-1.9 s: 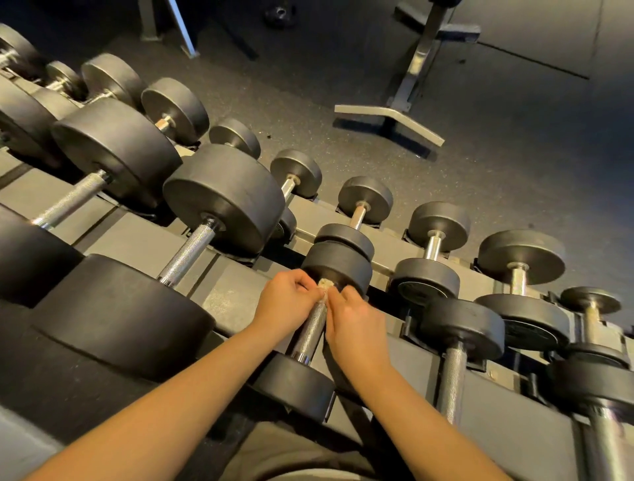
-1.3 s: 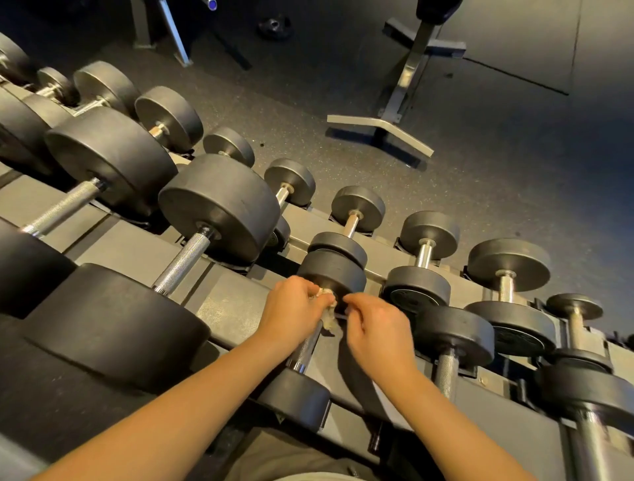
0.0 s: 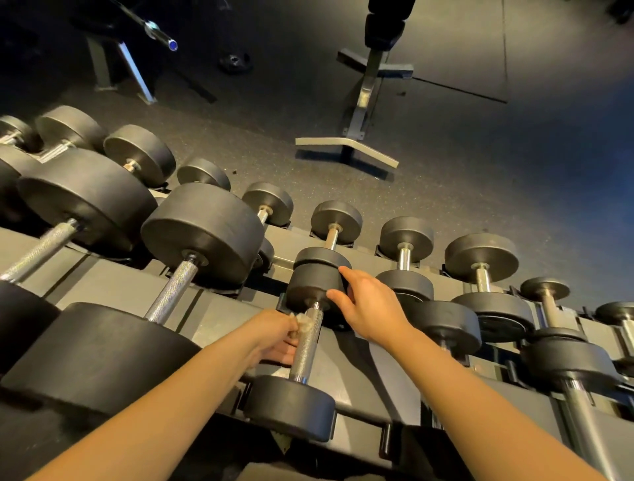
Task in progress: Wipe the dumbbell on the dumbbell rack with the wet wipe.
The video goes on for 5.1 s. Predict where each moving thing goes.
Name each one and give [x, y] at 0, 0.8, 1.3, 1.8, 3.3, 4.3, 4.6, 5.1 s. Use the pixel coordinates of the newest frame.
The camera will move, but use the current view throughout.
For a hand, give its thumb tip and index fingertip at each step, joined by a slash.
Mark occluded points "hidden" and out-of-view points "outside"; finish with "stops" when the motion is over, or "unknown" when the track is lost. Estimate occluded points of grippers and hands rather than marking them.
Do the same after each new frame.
crumpled white wet wipe: [303, 322] [301, 308] [307, 367] [309, 356] [318, 318] [314, 355] [311, 334] hidden
left hand: [307, 319]/[307, 331] [305, 308]/[303, 323] [302, 357]/[296, 357] [299, 370]/[293, 373] [300, 347]/[296, 352] [282, 357]/[296, 372] [273, 355]/[291, 369] [267, 356]/[283, 360]
right hand: [327, 287]/[334, 265] [328, 287]/[335, 270] [326, 288]/[333, 273] [327, 287]/[334, 266] [326, 315]/[317, 327] [304, 350]/[308, 359] [304, 329]/[310, 332] [295, 374]/[288, 374]

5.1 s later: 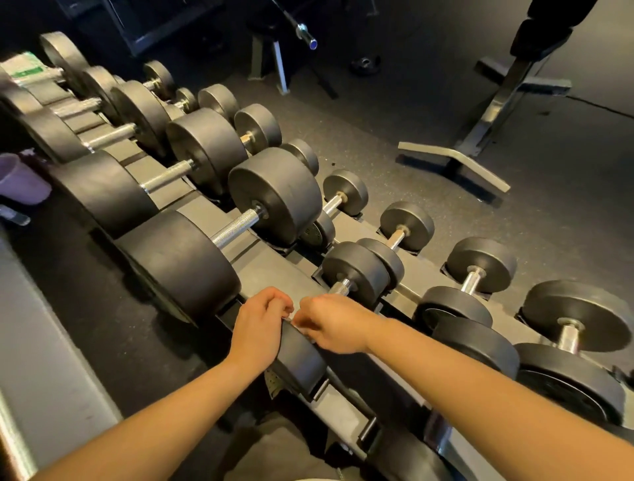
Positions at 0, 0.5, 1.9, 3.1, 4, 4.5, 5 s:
crumpled white wet wipe: hidden hidden [319, 324] [342, 312] [320, 300] [218, 240] [243, 208]
left hand: [280, 298]/[295, 310] [278, 302]/[292, 309] [278, 303]/[294, 310] [280, 299]/[292, 298] [296, 290]/[306, 292] [210, 235]/[213, 231] [162, 205]/[166, 203]
right hand: [302, 328]/[297, 327] [299, 326]/[296, 335] [313, 324]/[318, 338] [351, 307]/[345, 315] [329, 300]/[316, 303] [215, 240]/[207, 222] [241, 195]/[243, 202]

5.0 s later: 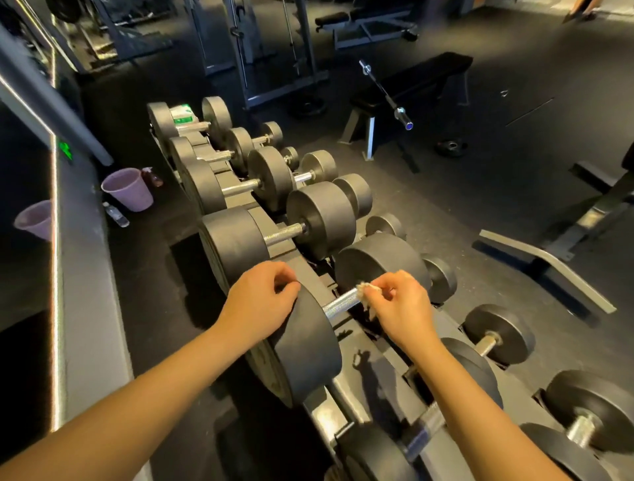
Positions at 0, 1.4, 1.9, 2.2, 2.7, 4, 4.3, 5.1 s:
crumpled white wet wipe: [365, 296] hidden [328, 325] [346, 323] hidden hidden hidden [351, 305]
right hand: [365, 282]/[366, 290] [312, 311]/[317, 311] [321, 330]/[322, 330] [343, 318]/[340, 310] [320, 332]/[315, 330] [336, 295]/[340, 280] [321, 309]/[323, 310] [361, 295]/[362, 287]

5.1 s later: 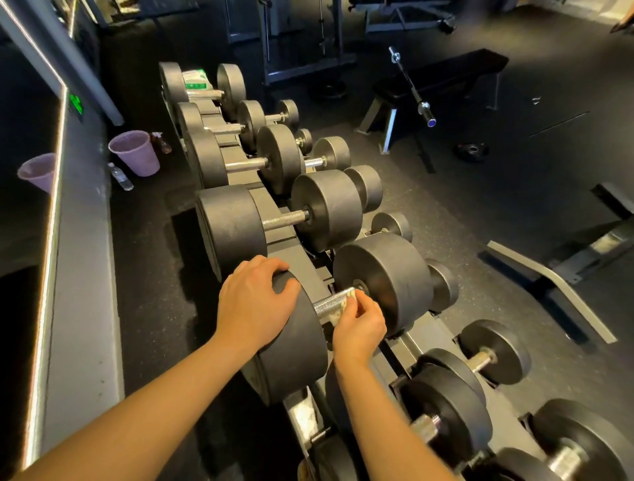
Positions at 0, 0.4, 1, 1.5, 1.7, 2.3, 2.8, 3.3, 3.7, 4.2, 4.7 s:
crumpled white wet wipe: [346, 305] [343, 314] [353, 306] [350, 281] [355, 296] [351, 285] [348, 284] [358, 288] [350, 286] hidden hidden
left hand: [291, 272]/[287, 258] [291, 272]/[287, 259] [291, 274]/[288, 260] [296, 279]/[291, 263] [298, 275]/[294, 263] [362, 278]/[353, 285] [340, 282]/[342, 281] [360, 288]/[343, 288] [345, 284]/[341, 285] [353, 287]/[353, 304] [360, 282]/[341, 287]
right hand: [357, 296]/[360, 288] [344, 305]/[345, 299] [352, 305]/[348, 302] [348, 289]/[352, 279] [350, 298]/[353, 298] [342, 288]/[349, 284] [342, 292]/[347, 302] [374, 287]/[370, 301] [378, 240]/[392, 235] [382, 244]/[393, 238] [383, 244]/[393, 239]

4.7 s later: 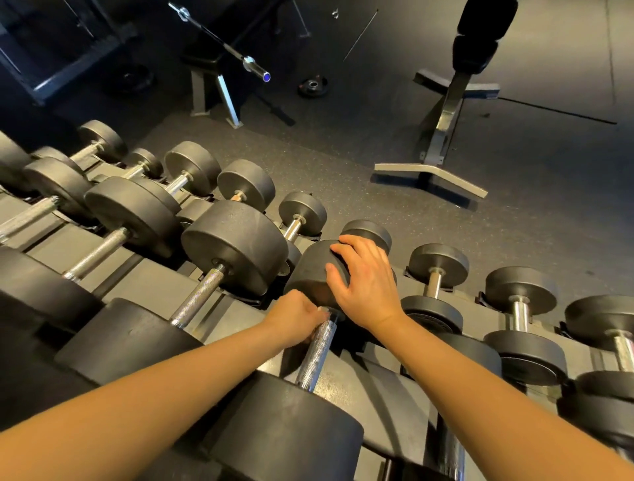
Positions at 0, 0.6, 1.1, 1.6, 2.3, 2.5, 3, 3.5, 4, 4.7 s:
crumpled white wet wipe: hidden hidden [319, 352] [318, 358] [316, 367] [295, 302] [218, 275] [203, 284] [190, 293] hidden
left hand: [327, 309]/[315, 330] [309, 333]/[298, 345] [328, 363]/[307, 353] [338, 354]/[332, 354] [322, 361]/[318, 368] [293, 294]/[293, 303] [134, 275]/[130, 276] [121, 287]/[125, 291] stops
right hand: [330, 264]/[333, 248] [331, 263]/[333, 248] [331, 263]/[334, 248] [352, 258]/[336, 248] [347, 263]/[334, 251] [312, 278]/[302, 283] [216, 270]/[220, 267] [183, 298]/[189, 293] [188, 294]/[197, 298] [197, 327]/[198, 331]

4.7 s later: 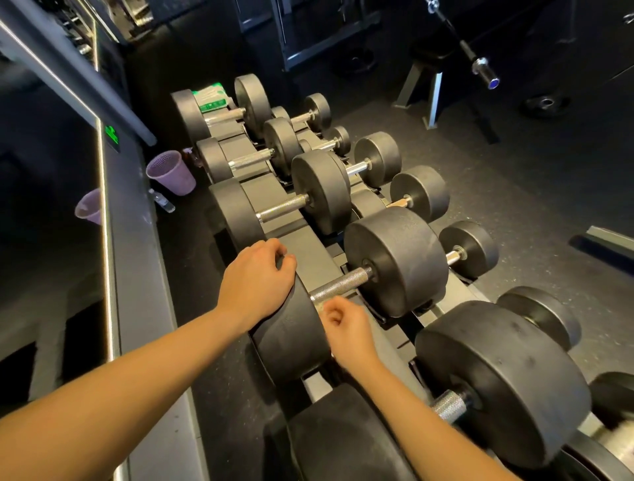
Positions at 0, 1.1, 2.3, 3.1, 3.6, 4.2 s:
crumpled white wet wipe: hidden hidden [355, 296] [368, 277] [341, 297] [354, 286]
right hand: [324, 312]/[324, 318] [303, 291]/[310, 300] [348, 296]/[347, 291] [355, 271]/[343, 286] [348, 292]/[331, 297] [352, 282]/[356, 273]

